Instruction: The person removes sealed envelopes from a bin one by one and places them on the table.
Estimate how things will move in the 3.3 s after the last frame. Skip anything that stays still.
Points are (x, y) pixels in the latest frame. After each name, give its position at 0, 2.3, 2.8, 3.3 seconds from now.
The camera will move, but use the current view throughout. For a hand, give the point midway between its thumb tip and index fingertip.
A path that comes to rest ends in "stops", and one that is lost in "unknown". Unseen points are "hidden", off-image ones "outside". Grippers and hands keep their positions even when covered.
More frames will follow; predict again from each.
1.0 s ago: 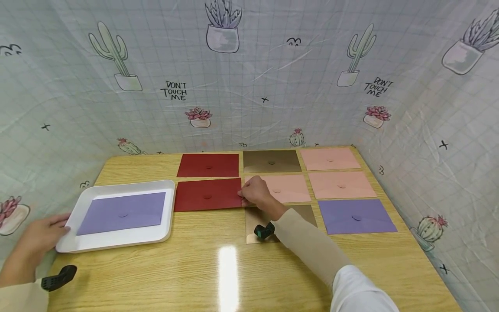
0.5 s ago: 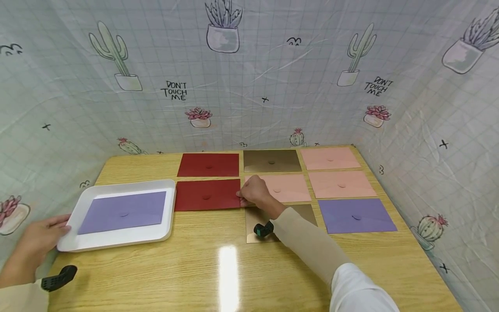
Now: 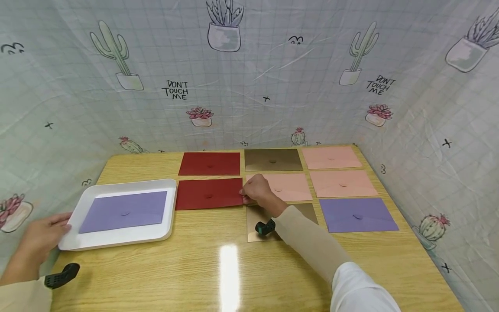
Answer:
right hand: (238, 193) (155, 206) unknown

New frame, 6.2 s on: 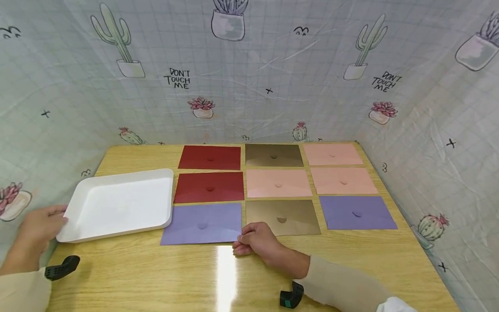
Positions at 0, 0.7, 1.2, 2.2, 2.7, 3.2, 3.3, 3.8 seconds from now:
right hand: (236, 237) (239, 228) (224, 235) (218, 210) (243, 176) (289, 145) (299, 140) unknown

